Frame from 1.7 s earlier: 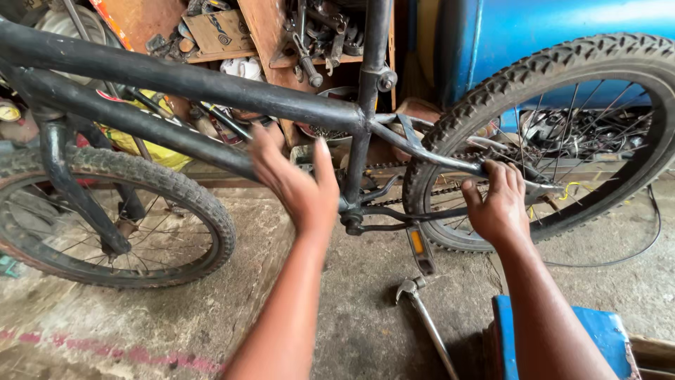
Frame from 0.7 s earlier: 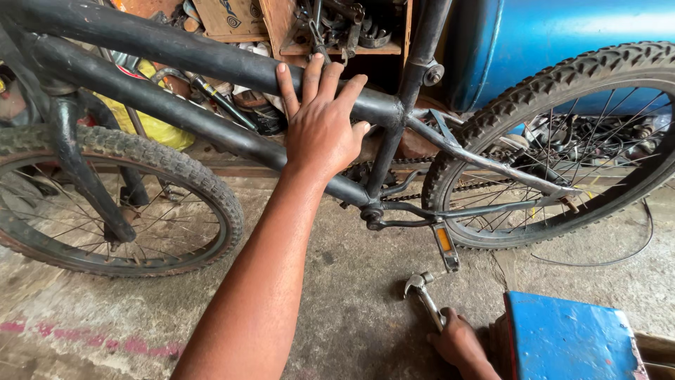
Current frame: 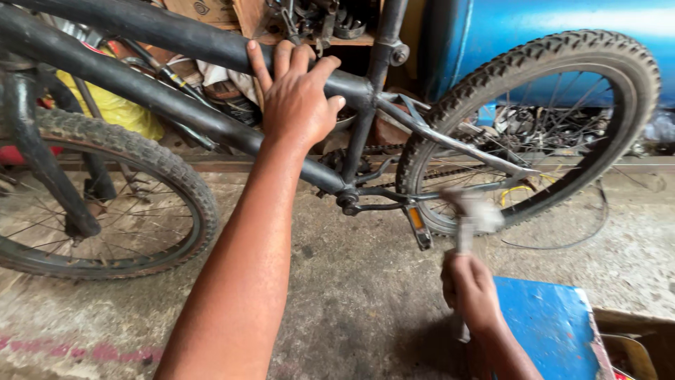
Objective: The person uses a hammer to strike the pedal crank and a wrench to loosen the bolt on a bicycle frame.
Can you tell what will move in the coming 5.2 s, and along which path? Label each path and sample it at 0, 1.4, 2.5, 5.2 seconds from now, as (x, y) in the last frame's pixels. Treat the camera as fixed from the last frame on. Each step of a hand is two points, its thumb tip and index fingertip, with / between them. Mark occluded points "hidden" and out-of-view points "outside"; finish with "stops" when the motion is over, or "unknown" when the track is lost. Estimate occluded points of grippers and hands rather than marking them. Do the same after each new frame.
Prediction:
steel claw hammer: (465, 251) (436, 250) (385, 282) (329, 279)
black bicycle: (364, 121) (357, 123) (316, 142) (263, 163)
bicycle crank arm with pedal: (418, 224) (404, 242) (347, 277) (269, 295)
left hand: (343, 103)/(335, 64) (335, 104)/(327, 67) (288, 123)/(280, 85) (258, 154)/(221, 113)
right hand: (459, 252)/(447, 265) (438, 251)/(436, 261) (378, 267)/(373, 282) (317, 294)/(315, 287)

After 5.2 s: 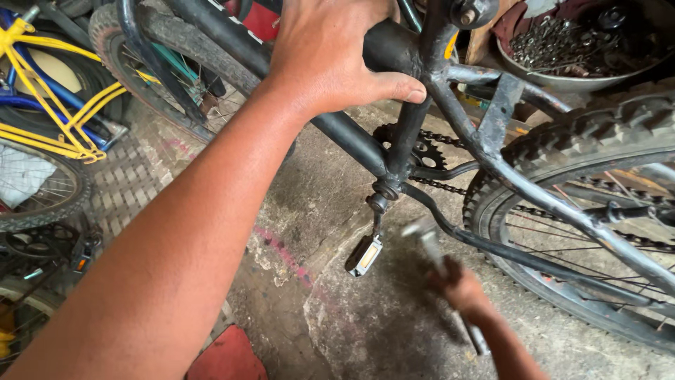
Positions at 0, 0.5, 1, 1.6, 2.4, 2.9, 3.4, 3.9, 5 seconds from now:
steel claw hammer: (445, 274) (435, 265) (408, 288) (430, 250) (413, 257) (393, 249) (371, 288) (366, 304) (372, 295)
black bicycle: (413, 111) (409, 110) (404, 109) (399, 118) (399, 109) (396, 118) (396, 117) (402, 115) (413, 104)
bicycle crank arm with pedal: (366, 255) (359, 252) (315, 227) (316, 224) (316, 224) (287, 204) (279, 205) (287, 206) (313, 194)
right hand: (428, 274)/(432, 264) (427, 268)/(426, 266) (409, 299)/(416, 277) (414, 243)/(420, 251) (397, 252)/(398, 250) (383, 252)/(393, 249) (367, 298)/(372, 296) (359, 195)/(349, 196) (370, 274)/(369, 274)

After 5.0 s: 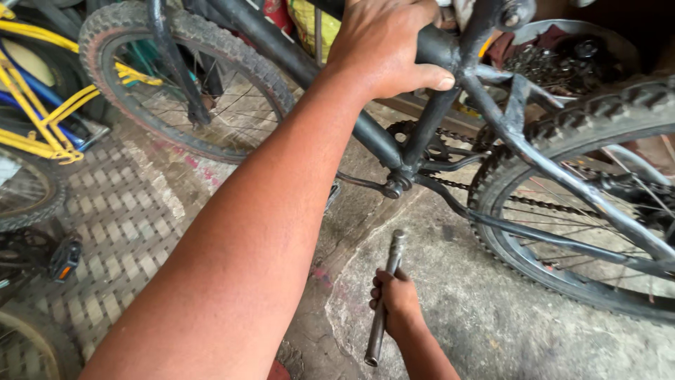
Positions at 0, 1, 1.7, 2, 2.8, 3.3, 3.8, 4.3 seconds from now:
steel claw hammer: (387, 287) (385, 271) (348, 243) (371, 209) (500, 283) (517, 295) (514, 257) (441, 205)
bicycle crank arm with pedal: (332, 193) (332, 193) (345, 188) (351, 184) (462, 244) (450, 258) stops
left hand: (444, 84)/(431, 23) (447, 94)/(431, 27) (443, 88)/(438, 33) (445, 88)/(440, 34) (447, 87)/(443, 37) (446, 87)/(439, 33) (446, 85)/(444, 30) (431, 77)/(445, 38)
right hand: (379, 272)/(377, 273) (376, 259)/(376, 252) (340, 216)/(343, 217) (358, 189)/(364, 189) (479, 256)/(486, 258) (510, 271)/(510, 266) (514, 256)/(512, 212) (443, 212)/(476, 150)

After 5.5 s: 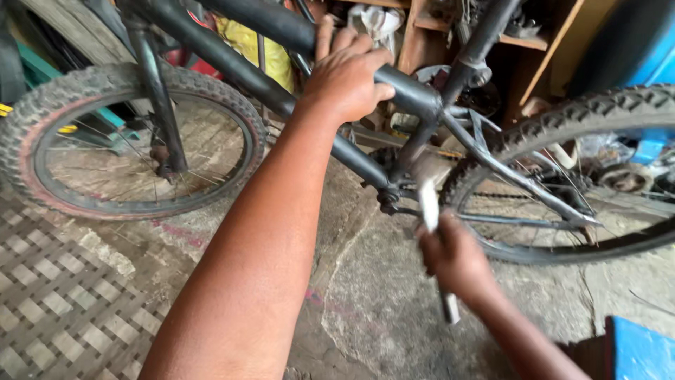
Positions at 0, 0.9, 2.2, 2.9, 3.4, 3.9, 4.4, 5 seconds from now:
steel claw hammer: (435, 227) (390, 339) stops
black bicycle: (426, 129) (413, 136) (410, 134) (410, 134) (412, 131) (415, 135) (419, 134) (417, 130)
bicycle crank arm with pedal: (424, 241) (431, 260) (346, 254) stops
left hand: (390, 92)/(386, 64) (380, 103)/(377, 65) (379, 103)/(376, 64) (378, 102)/(375, 63) (380, 101)/(377, 63) (383, 99)/(380, 60) (385, 100)/(384, 59) (423, 123)/(389, 57)
right hand: (424, 238)/(425, 238) (439, 230)/(448, 259) (366, 212)/(369, 202) (366, 216)/(368, 203) (364, 211)/(369, 200) (368, 211)/(373, 198) (371, 210)/(372, 200) (414, 247)/(396, 215)

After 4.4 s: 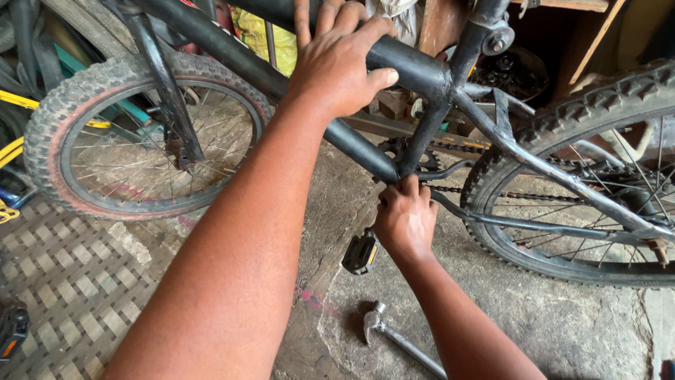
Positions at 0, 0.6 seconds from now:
left hand: (393, 80)/(391, 31) (437, 105)/(398, 30)
right hand: (383, 205)/(385, 194) (427, 249)/(408, 212)

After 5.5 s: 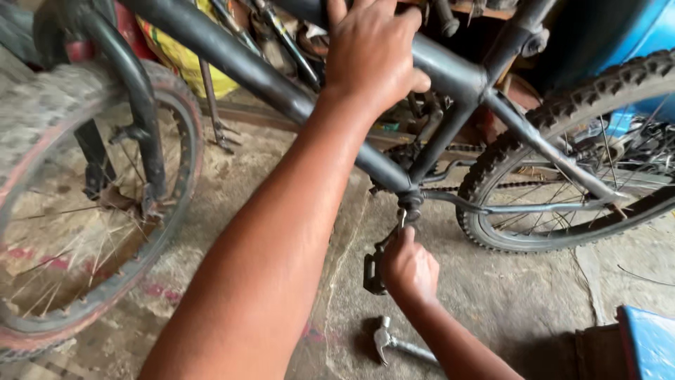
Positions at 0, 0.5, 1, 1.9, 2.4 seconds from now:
black bicycle: (456, 118) (457, 118) (453, 117) (475, 108) (452, 88)
small silver wrench: (403, 222) (404, 210) (437, 253) (494, 326) hidden
left hand: (423, 82)/(408, 20) (427, 88)/(418, 26) (424, 86)/(413, 26) (426, 74)/(419, 18) (448, 60)/outside
right hand: (394, 234)/(400, 238) (410, 217)/(411, 229) (400, 220)/(405, 227) (505, 201)/(508, 218) (488, 121)/(494, 72)

